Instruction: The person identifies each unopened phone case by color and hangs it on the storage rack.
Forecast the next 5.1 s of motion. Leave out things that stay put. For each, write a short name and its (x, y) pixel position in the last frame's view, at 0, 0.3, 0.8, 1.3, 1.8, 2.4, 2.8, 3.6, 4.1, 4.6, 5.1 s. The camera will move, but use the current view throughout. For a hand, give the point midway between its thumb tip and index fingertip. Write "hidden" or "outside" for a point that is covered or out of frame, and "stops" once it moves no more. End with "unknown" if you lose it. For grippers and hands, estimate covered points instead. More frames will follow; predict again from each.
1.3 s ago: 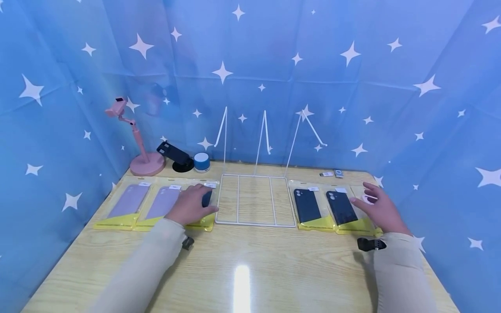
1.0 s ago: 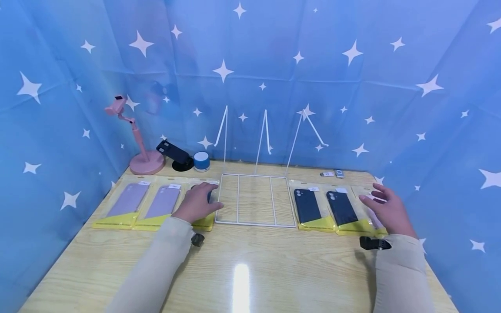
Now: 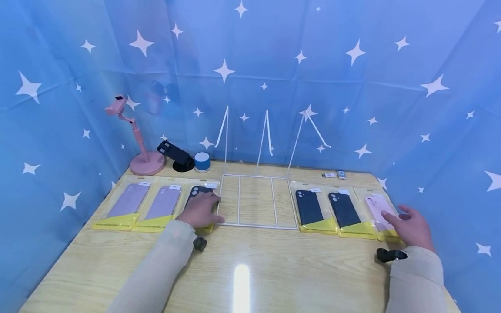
pink phone case in yellow packet: (380, 212) (381, 212) (381, 212) (383, 212) (383, 209) (388, 186) (364, 177) (345, 176) (343, 178) (344, 180) (336, 177)
right hand: (402, 209) (402, 214) (395, 218) (401, 217) (404, 212) (404, 195) (380, 188) (360, 187) (361, 190) (364, 195) (355, 192)

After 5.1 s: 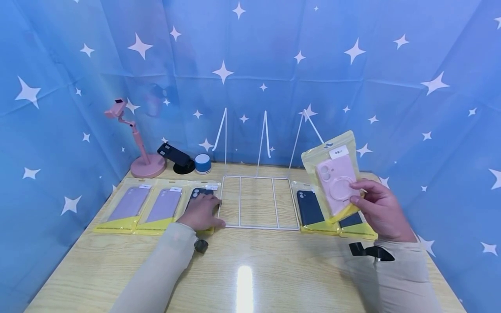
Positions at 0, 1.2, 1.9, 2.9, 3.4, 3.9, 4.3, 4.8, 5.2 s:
pink phone case in yellow packet: (336, 177) (321, 176) (315, 170) (307, 154) (303, 146) (302, 145) (307, 141) (300, 136) (300, 136)
right hand: (356, 192) (335, 194) (326, 185) (319, 167) (316, 157) (314, 158) (317, 159) (341, 162) (353, 182)

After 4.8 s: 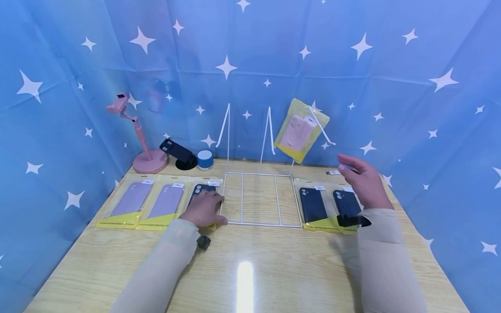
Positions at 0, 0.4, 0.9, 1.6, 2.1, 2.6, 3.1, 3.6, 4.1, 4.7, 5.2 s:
black phone case in yellow packet: (348, 207) (348, 207) (348, 207) (348, 207) (353, 208) (355, 207) (354, 203) (360, 196) (357, 184) (330, 181) (317, 180)
right hand: (345, 160) (357, 180) (361, 192) (360, 203) (361, 206) (358, 204) (364, 199) (365, 197) (362, 188) (343, 189) (329, 190)

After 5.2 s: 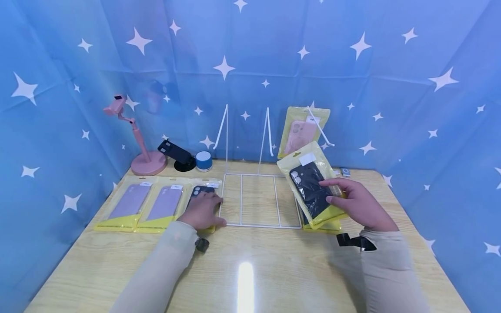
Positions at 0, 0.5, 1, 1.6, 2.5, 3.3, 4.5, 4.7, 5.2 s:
black phone case in yellow packet: (312, 186) (302, 186) (295, 190) (290, 188) (283, 182) (273, 179) (266, 154) (265, 150) (264, 144)
right hand: (329, 191) (322, 193) (318, 200) (314, 201) (305, 198) (292, 195) (278, 169) (279, 165) (277, 159)

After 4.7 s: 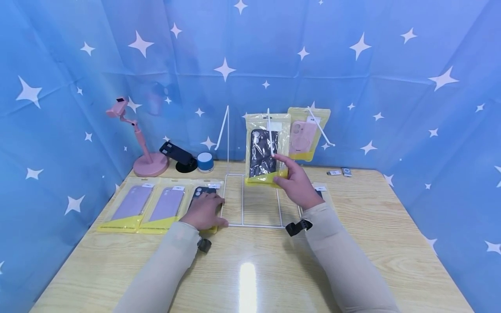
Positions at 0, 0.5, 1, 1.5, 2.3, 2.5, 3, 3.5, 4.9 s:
black phone case in yellow packet: (266, 150) (265, 145) (267, 143) (267, 138) stops
black phone case in yellow packet: (321, 195) (321, 195) (321, 195) (321, 195) (321, 195) (321, 195) (321, 195) (321, 195) (317, 206)
right hand: (279, 165) (278, 159) (278, 161) (284, 165) (319, 181) (322, 184) (325, 193) (326, 201) (323, 206)

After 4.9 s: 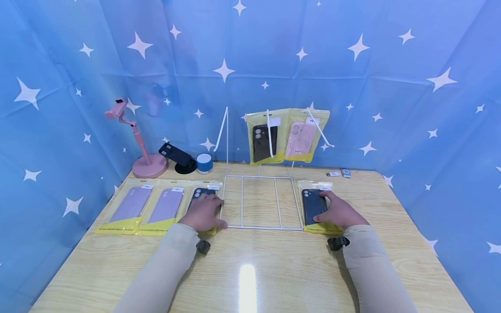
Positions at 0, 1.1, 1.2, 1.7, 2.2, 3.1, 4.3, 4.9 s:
black phone case in yellow packet: (316, 207) (318, 198) (317, 196) (305, 193) (304, 195) (305, 201) (291, 197) (289, 195)
right hand: (323, 206) (325, 196) (325, 195) (317, 193) (314, 196) (309, 204) (297, 202) (295, 199)

